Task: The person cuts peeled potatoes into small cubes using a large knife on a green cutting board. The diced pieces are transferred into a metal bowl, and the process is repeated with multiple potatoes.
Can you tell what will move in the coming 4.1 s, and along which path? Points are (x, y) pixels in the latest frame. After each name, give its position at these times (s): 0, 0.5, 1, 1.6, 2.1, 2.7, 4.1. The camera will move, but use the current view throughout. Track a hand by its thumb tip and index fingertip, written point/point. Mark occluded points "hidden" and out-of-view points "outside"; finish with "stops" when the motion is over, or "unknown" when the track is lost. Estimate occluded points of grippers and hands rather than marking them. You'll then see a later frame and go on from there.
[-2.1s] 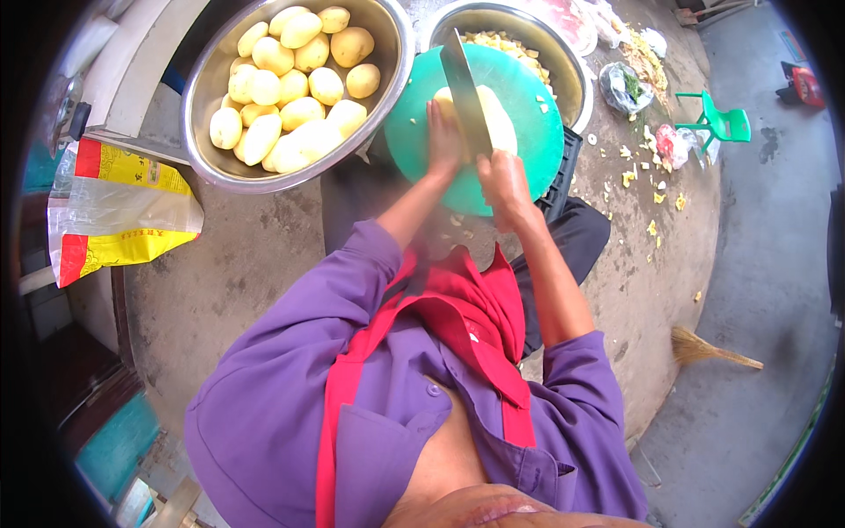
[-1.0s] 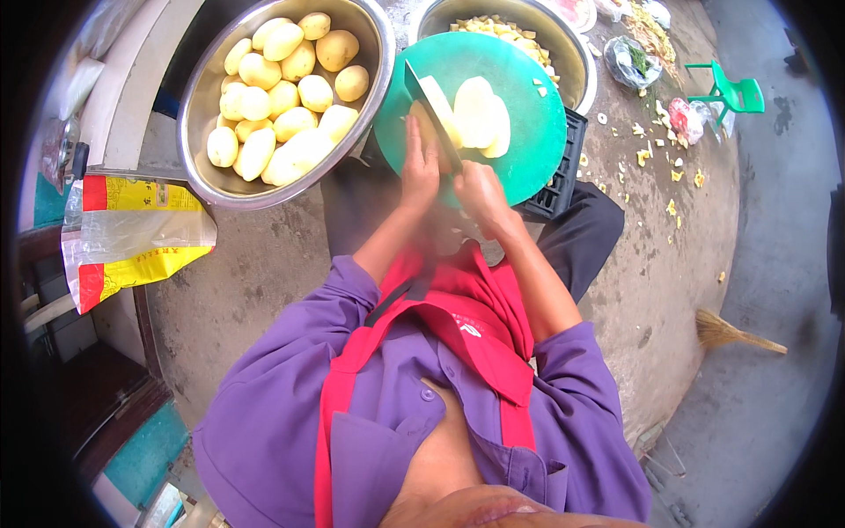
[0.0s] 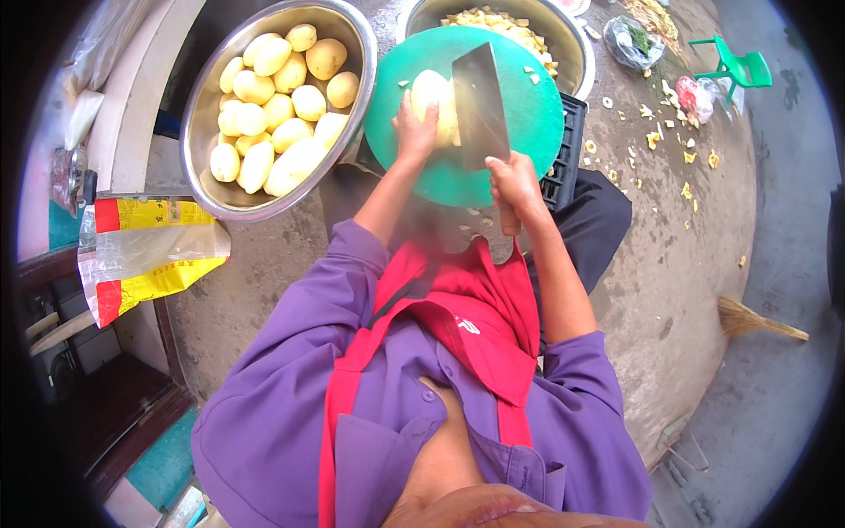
large steel cleaver: (483, 112) (477, 104) (464, 95) (469, 88) (446, 93) (450, 79) (492, 99)
peeled potato: (432, 106) (434, 105) (437, 107) (443, 110) (437, 111) (439, 109) (452, 120)
left hand: (437, 104)/(404, 92) (440, 107)/(400, 93) (444, 113)/(409, 98) (440, 115)/(418, 101) (440, 121)/(417, 105) (439, 115)/(419, 105) (434, 143)/(451, 98)
right hand: (487, 159)/(489, 165) (493, 151)/(496, 162) (489, 144)/(490, 154) (486, 131)/(490, 139) (468, 141)/(475, 160) (473, 125)/(478, 134) (511, 145)/(513, 160)

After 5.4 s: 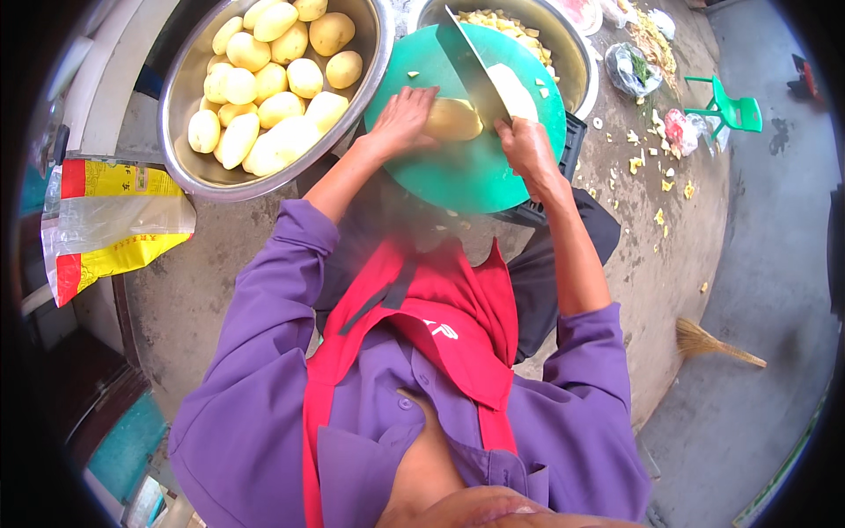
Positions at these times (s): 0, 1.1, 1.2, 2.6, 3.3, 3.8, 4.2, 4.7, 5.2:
large steel cleaver: (475, 73) (454, 84) (453, 83) (451, 77) (444, 68) (509, 56) (569, 58) (577, 73) (591, 90)
peeled potato: (450, 120) (442, 117) (441, 118) (446, 105) (431, 106) (453, 102) (471, 65) hidden hidden
stack of thick potato slices: (514, 96) (514, 96) (514, 96) (514, 96) (514, 96) (514, 96) (514, 96) (514, 96) (535, 108)
left hand: (434, 141)/(435, 91) (429, 134)/(422, 92) (427, 134)/(420, 92) (437, 111)/(433, 90) (418, 109)/(414, 95) (453, 129)/(422, 60) (467, 85)/(467, 31) (519, 51)/(527, 20) (517, 99)/(552, 108)
right hand: (498, 120)/(502, 131) (476, 132)/(486, 153) (477, 128)/(488, 150) (473, 127)/(484, 145) (465, 130)/(473, 152) (516, 114)/(519, 137) (566, 97)/(566, 116) (572, 92)/(574, 106) (587, 94)/(587, 108)

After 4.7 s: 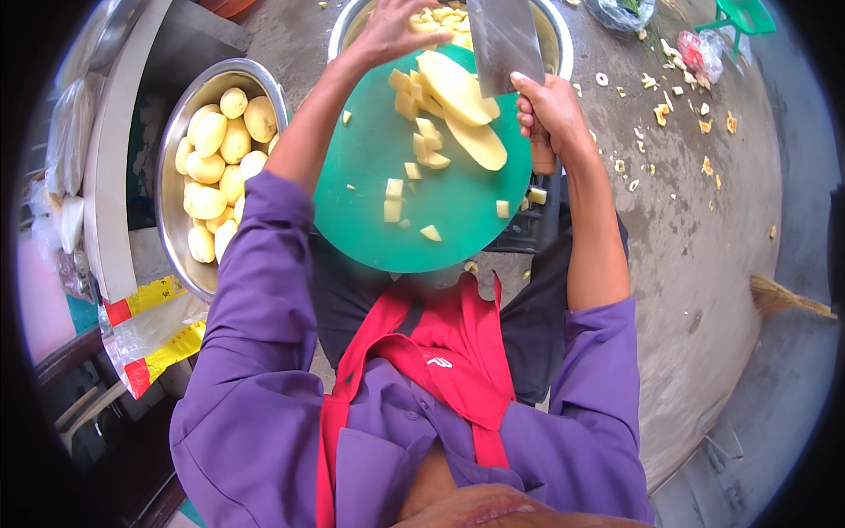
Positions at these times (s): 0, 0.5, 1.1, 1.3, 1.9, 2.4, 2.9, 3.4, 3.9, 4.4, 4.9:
large steel cleaver: (507, 48) (539, 60) (553, 47) (441, 106) (420, 59) (519, 28) (569, 25) (513, 31) (432, 92) (407, 137) (405, 130)
stack of thick potato slices: (463, 106) (490, 108) (399, 62) (279, 126) (343, 196) (375, 167) (375, 167) (375, 167) (387, 181) (373, 190) (386, 176)
left hand: (440, 49)/(433, 8) (463, 107)/(509, 101) (406, 81)/(396, 47) (278, 123)/(255, 102) (343, 185)/(331, 158) (458, 129)/(455, 88) (521, 73)/(521, 57) (428, 47)/(430, 21) (424, 144)/(398, 118) (389, 176)/(355, 155) (408, 165)/(374, 143)
right hand: (513, 75)/(522, 94) (535, 68)/(544, 86) (556, 60)/(569, 90) (504, 164)/(532, 187) (485, 77)/(499, 80) (533, 63)/(540, 79) (572, 54)/(569, 72) (523, 68)/(526, 87) (463, 136)/(470, 149) (436, 192)/(438, 192) (436, 189)/(434, 177)

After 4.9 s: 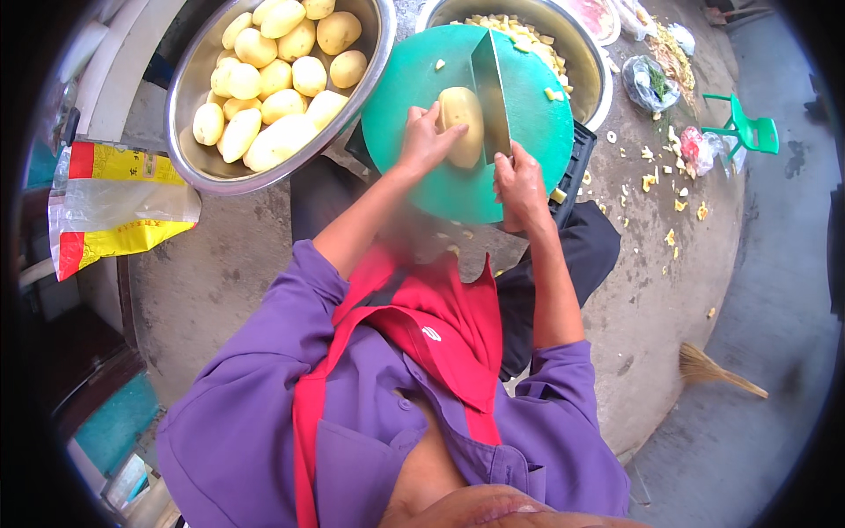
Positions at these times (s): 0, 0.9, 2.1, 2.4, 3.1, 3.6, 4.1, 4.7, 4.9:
large steel cleaver: (492, 99) (473, 90) (492, 66) (491, 78) (477, 62) (463, 70) (464, 57) (454, 82) (456, 62)
stack of thick potato slices: (461, 127) (455, 126) (456, 102) (459, 100) (456, 101) (448, 101) (446, 102) (438, 107) (435, 104)
left hand: (465, 131)/(437, 102) (462, 127)/(441, 103) (436, 116)/(464, 82) (445, 116)/(460, 86) (439, 111)/(443, 91) (436, 108)/(439, 88) (426, 111)/(428, 94) stops
right hand: (498, 155)/(494, 146) (480, 146)/(480, 157) (522, 116)/(529, 125) (513, 121)/(520, 130) (501, 106)/(511, 120) (493, 111)/(505, 127) (489, 105)/(503, 128) (477, 124)/(495, 145) (477, 118)/(494, 140)

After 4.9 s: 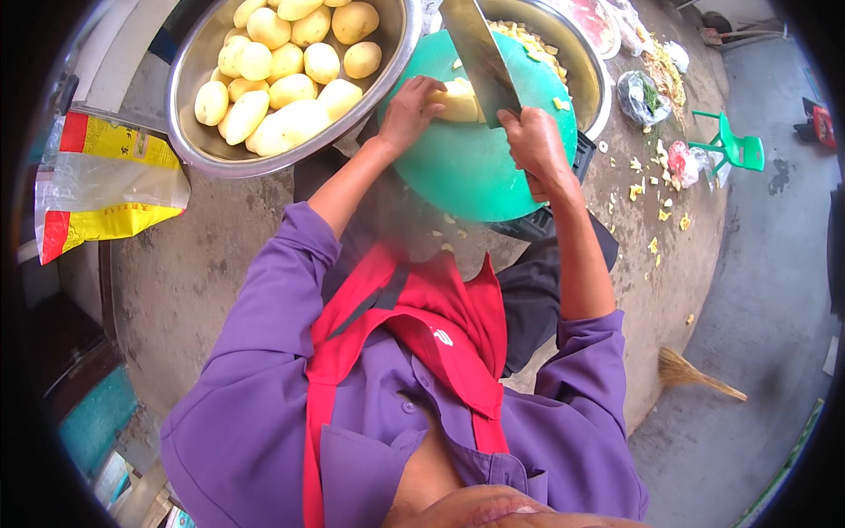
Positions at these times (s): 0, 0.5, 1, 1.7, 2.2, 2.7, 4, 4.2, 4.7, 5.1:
large steel cleaver: (482, 63) (462, 88) (504, 61) (498, 71) (604, 114) (539, 112) (514, 126) (521, 116) (543, 93) (525, 95)
stack of thick potato slices: (456, 102) (447, 105) (468, 100) (464, 99) (521, 77) hidden hidden hidden hidden hidden
large peeled potato: (287, 128) (287, 128) (287, 128) (287, 128) (287, 128) hidden (433, 95) (478, 108) stops
left hand: (441, 108)/(444, 91) (438, 107)/(441, 90) (457, 106)/(461, 88) (459, 124)/(447, 80) (525, 99)/(520, 52) outside (422, 80)/(425, 80) (490, 107)/(454, 88) (481, 112)/(457, 82) (488, 104)/(463, 78)
right hand: (496, 120)/(509, 142) (483, 137)/(494, 160) (508, 116)/(518, 140) (514, 126)/(516, 145) (588, 151)/(581, 157) (565, 165)/(564, 175) (514, 177)/(509, 171) (520, 171)/(514, 168) (533, 161)/(525, 159) (522, 158)/(516, 164)

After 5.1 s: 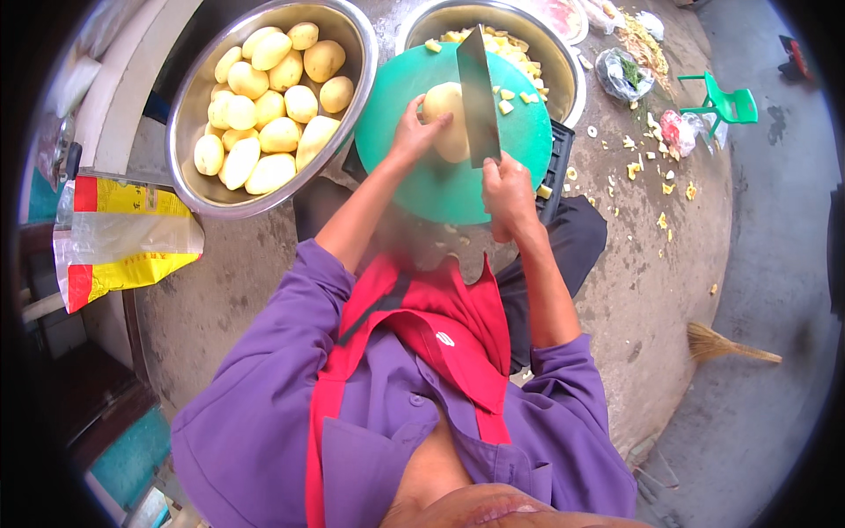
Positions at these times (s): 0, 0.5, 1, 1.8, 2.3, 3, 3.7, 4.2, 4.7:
large steel cleaver: (478, 99) (460, 103) (456, 112) (450, 106) (437, 96) (441, 96) (447, 97) (447, 113) (445, 104)
large peeled potato: (449, 121) (430, 103) (431, 115) (428, 116) (424, 117) (435, 111) (437, 125) stops
left hand: (452, 115)/(426, 95) (436, 117)/(403, 87) (439, 123)/(402, 92) (426, 118)/(401, 93) (428, 115)/(402, 91) (430, 113)/(410, 95) (427, 124)/(414, 103) stops
right hand: (487, 159)/(484, 166) (471, 152)/(473, 166) (472, 166)/(477, 181) (464, 150)/(466, 166) (459, 145)/(464, 166) (459, 149)/(464, 165) (464, 151)/(467, 165) (468, 167)/(472, 185) (466, 162)/(475, 189)

